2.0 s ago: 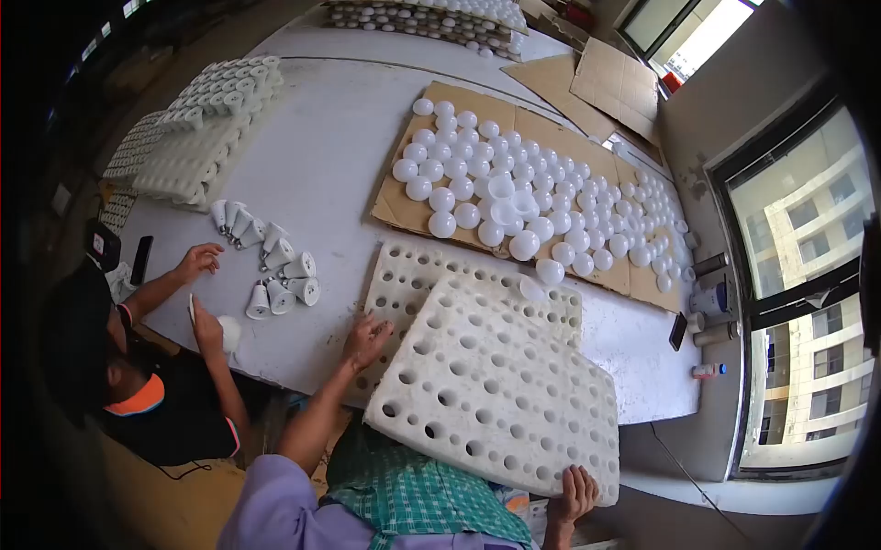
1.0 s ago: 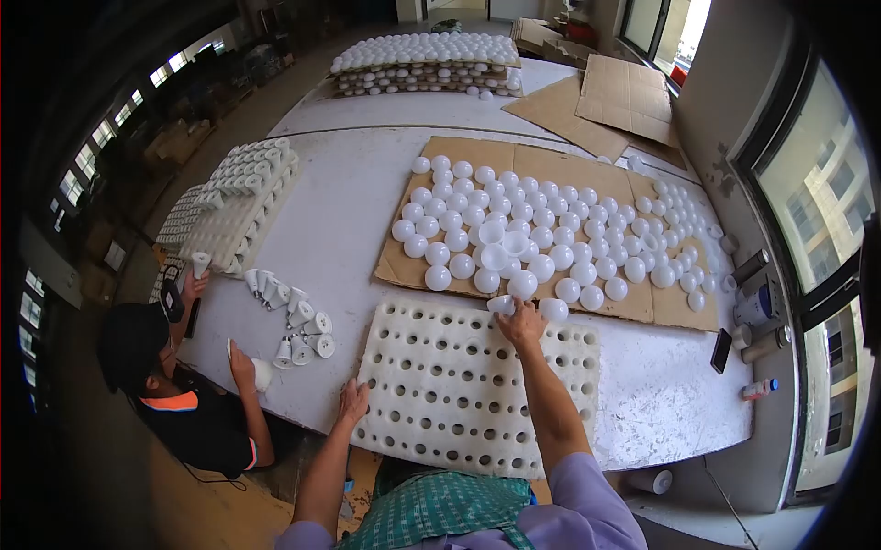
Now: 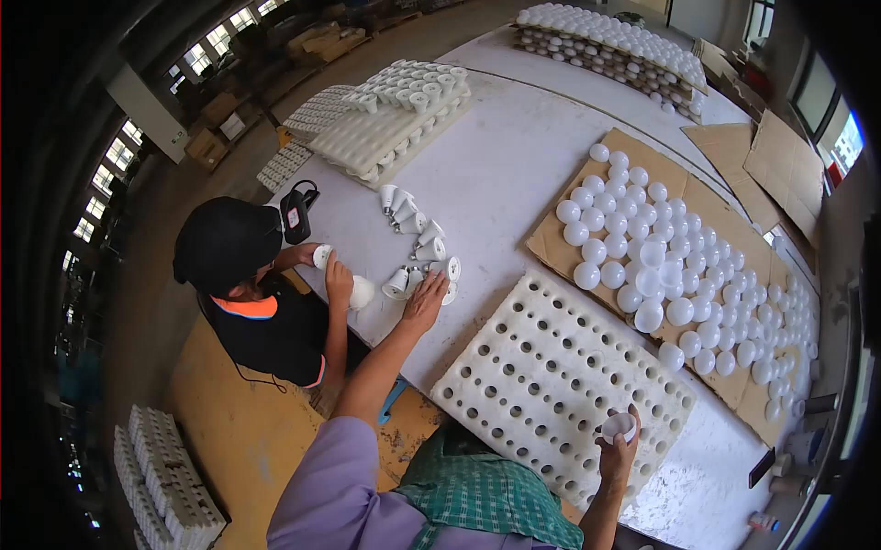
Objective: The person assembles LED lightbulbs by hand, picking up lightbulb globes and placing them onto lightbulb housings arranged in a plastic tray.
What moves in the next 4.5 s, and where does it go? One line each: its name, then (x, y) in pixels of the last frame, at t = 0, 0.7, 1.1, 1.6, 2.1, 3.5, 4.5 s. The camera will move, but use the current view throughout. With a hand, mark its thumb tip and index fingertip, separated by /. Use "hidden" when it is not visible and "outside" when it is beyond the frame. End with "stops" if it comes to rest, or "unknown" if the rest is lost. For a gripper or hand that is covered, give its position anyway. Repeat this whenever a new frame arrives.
white bulb globe: (619, 428) (575, 428) (544, 429) (530, 433) (516, 439) (709, 398) (709, 398)
white bulb globe: (670, 356) (670, 356) (670, 356) (670, 356) (670, 356) (670, 356) (679, 320)
white bulb housing: (445, 290) (461, 326) (501, 416) (498, 426) (500, 430) hidden hidden
white bulb housing: hidden (441, 273) (441, 273) (441, 273) (441, 273) (441, 273) (488, 235)
left hand: (432, 300)/(443, 280) (463, 344)/(473, 325) (493, 443)/(513, 413) (490, 449)/(507, 418) (491, 464)/(501, 424) (465, 329)/(461, 306) (488, 252)/(477, 240)
right hand: (622, 435)/(634, 406) (568, 451)/(586, 405) (519, 451)/(550, 403) (505, 457)/(528, 408) (496, 453)/(515, 407) (675, 355)/(697, 349) (670, 333)/(693, 313)

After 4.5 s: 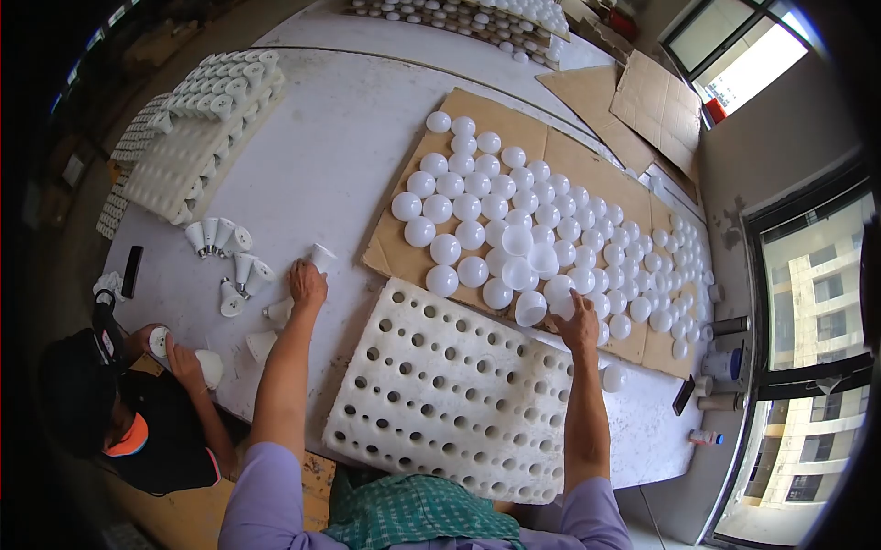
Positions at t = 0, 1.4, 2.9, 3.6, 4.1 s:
white bulb globe: (562, 305) (451, 487) (571, 338) (592, 367) (592, 367)
white bulb globe: hidden hidden hidden (526, 391) (494, 458)
white bulb housing: (318, 260) (420, 513) hidden hidden hidden
white bulb housing: hidden (254, 374) (254, 374) (251, 370) (345, 495)
left hand: (324, 275)/(309, 264) (422, 510)/(417, 477) (350, 445)/(332, 441) (259, 359)/(252, 340) (365, 463)/(375, 423)
right hand: (554, 322)/(576, 293) (437, 513)/(438, 461) (560, 348)/(579, 321) (518, 398)/(540, 370) (501, 477)/(502, 420)

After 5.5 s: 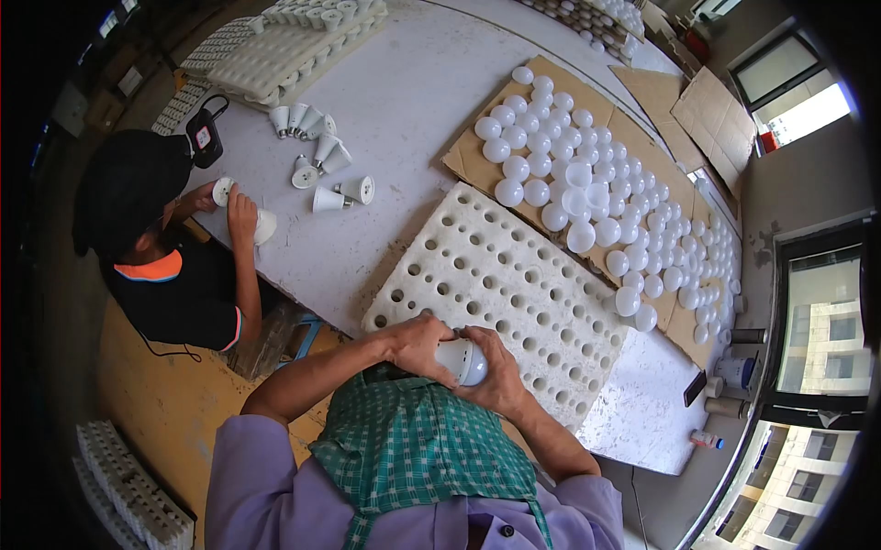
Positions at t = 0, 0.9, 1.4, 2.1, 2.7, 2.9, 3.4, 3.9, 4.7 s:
white bulb globe: (469, 363) (606, 281) stops
white bulb globe: (581, 236) (581, 236) (574, 223) (565, 318) (515, 342) (501, 347) (475, 362) (482, 368) (587, 264)
white bulb housing: (449, 357) (594, 282) hidden hidden hidden hidden hidden hidden hidden
white bulb housing: (328, 201) (328, 201) (328, 201) (374, 257) (472, 338) (465, 343) (454, 357) (464, 361) hidden
left hand: (447, 388)/(444, 356) (368, 271)/(361, 255) (313, 229)/(312, 198) (367, 269)/(362, 237) (471, 372)/(478, 340) (463, 374)/(468, 346) (452, 387)/(451, 365) (463, 394)/(453, 371) (349, 210)/(351, 182)
right hand: (452, 382)/(468, 329) (587, 292)/(603, 266) (564, 229)/(588, 212) (569, 312)/(574, 305) (502, 362)/(518, 311) (485, 373)/(500, 318) (458, 392)/(466, 330) (457, 380)/(469, 348) (532, 296)/(548, 267)

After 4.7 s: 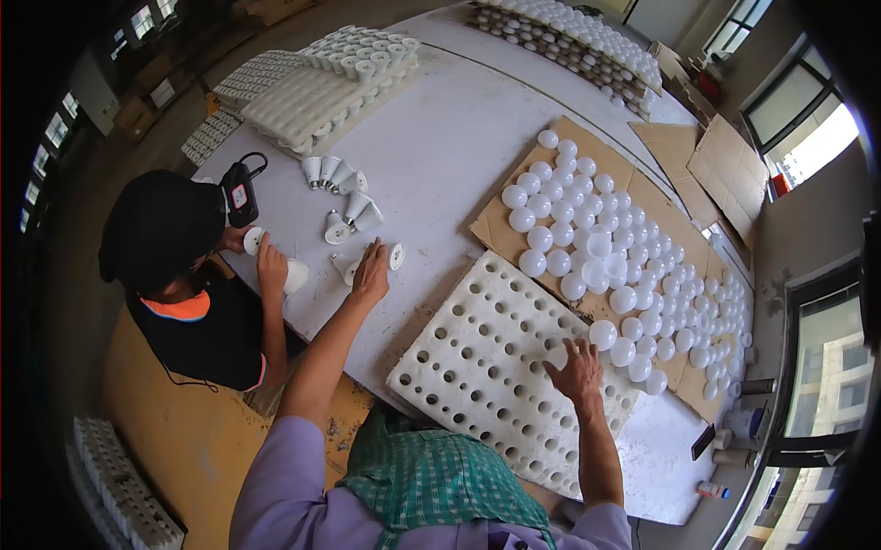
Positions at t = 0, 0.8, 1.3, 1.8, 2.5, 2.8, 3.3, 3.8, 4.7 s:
white bulb globe: (562, 357) (542, 390) (512, 406) (493, 412) (501, 400) (580, 315) stops
white bulb globe: hidden hidden hidden hidden hidden hidden hidden (540, 394) (515, 406)
white bulb housing: (391, 256) (470, 347) (482, 397) (476, 406) (483, 395) (567, 318) hidden hidden hidden
white bulb housing: (346, 268) (346, 268) (346, 268) (346, 268) (346, 268) (346, 268) (346, 268) (362, 261) (478, 408)
left hand: (378, 272)/(382, 245) (463, 368)/(480, 352) (476, 425)/(482, 401) (469, 433)/(473, 407) (483, 423)/(478, 404) (372, 293)/(364, 275) (322, 277)/(330, 250) (348, 279)/(347, 258) (469, 434)/(476, 406)
right hand: (550, 365)/(567, 339) (527, 407)/(549, 364) (492, 431)/(511, 381) (475, 436)/(491, 384) (482, 416)/(499, 384) (568, 323)/(580, 299) (587, 287)/(585, 251) (531, 373)/(545, 347) (501, 434)/(522, 386)

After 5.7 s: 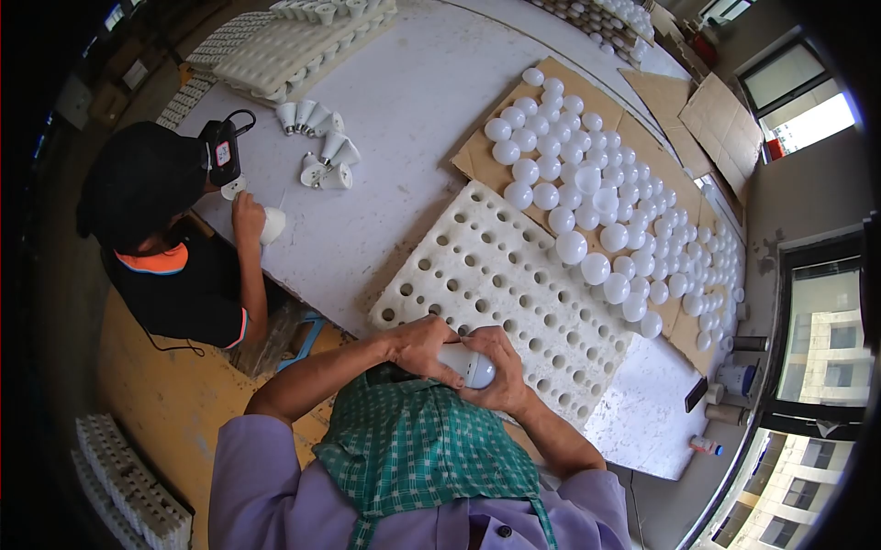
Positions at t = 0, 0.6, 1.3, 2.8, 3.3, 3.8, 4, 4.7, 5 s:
white bulb globe: (478, 368) (528, 280) (538, 224) stops
white bulb globe: (518, 195) (518, 195) (518, 195) (498, 341) (485, 357) (483, 369) (481, 362) (506, 206) (515, 205)
white bulb housing: (456, 360) (500, 271) hidden hidden hidden hidden hidden hidden hidden
white bulb housing: hidden (310, 203) (310, 203) (457, 337) (457, 353) (459, 361) (458, 355) hidden hidden
left hand: (456, 386)/(451, 364) (431, 305)/(422, 281) (385, 302)/(378, 287) (456, 371)/(463, 340) (455, 382)/(451, 356) (463, 390)/(457, 365) (463, 384)/(453, 362) (332, 404)/(333, 396) (345, 413)/(347, 405)
right hand: (456, 379)/(467, 340) (508, 288)/(527, 253) (514, 195)/(526, 179) (480, 369)/(495, 315) (468, 389)/(476, 327) (459, 380)/(469, 344) (457, 375)/(465, 344) (498, 218)/(499, 191) (536, 186)/(552, 161)

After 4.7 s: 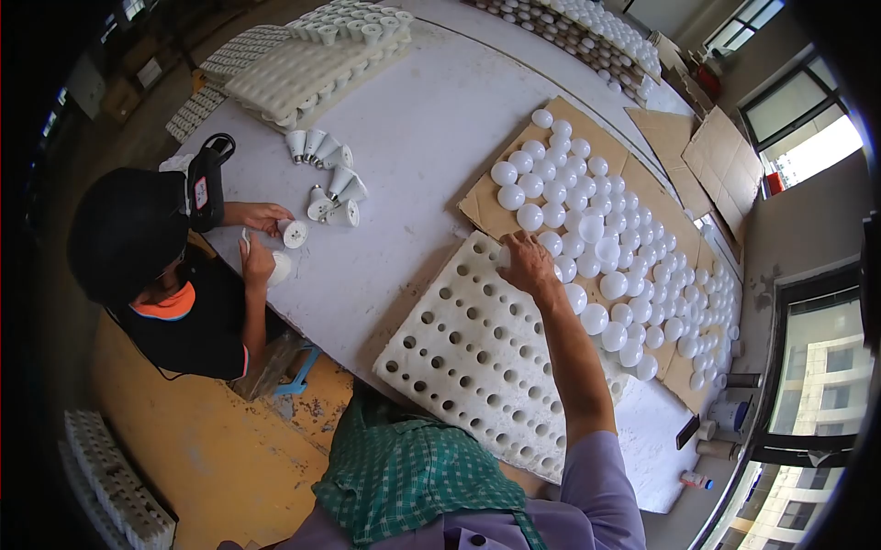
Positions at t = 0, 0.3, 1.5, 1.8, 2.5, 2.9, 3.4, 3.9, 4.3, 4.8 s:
white bulb globe: hidden hidden (545, 349) (534, 411) (508, 406) (495, 413) (485, 417) (486, 417) (489, 427) (495, 427)
white bulb housing: hidden (322, 235) (322, 235) (329, 234) (450, 381) (467, 413) (477, 422) (489, 422) (499, 434) (510, 436)
left hand: (329, 436)/(330, 428) (342, 445)/(344, 438) (315, 343)/(314, 325) (323, 245)/(328, 222) (425, 388)/(460, 375) (447, 430)/(459, 405) (449, 436)/(454, 407) (473, 435)/(455, 407) (492, 430)/(460, 423) (487, 440)/(461, 418)
right hand: (503, 269)/(505, 242) (542, 240)/(559, 215) (534, 363)/(547, 332) (509, 429)/(543, 390) (494, 427)/(514, 378) (487, 438)/(493, 387) (467, 444)/(480, 389) (465, 439)/(481, 388) (468, 431)/(477, 404) (478, 430)/(484, 408)

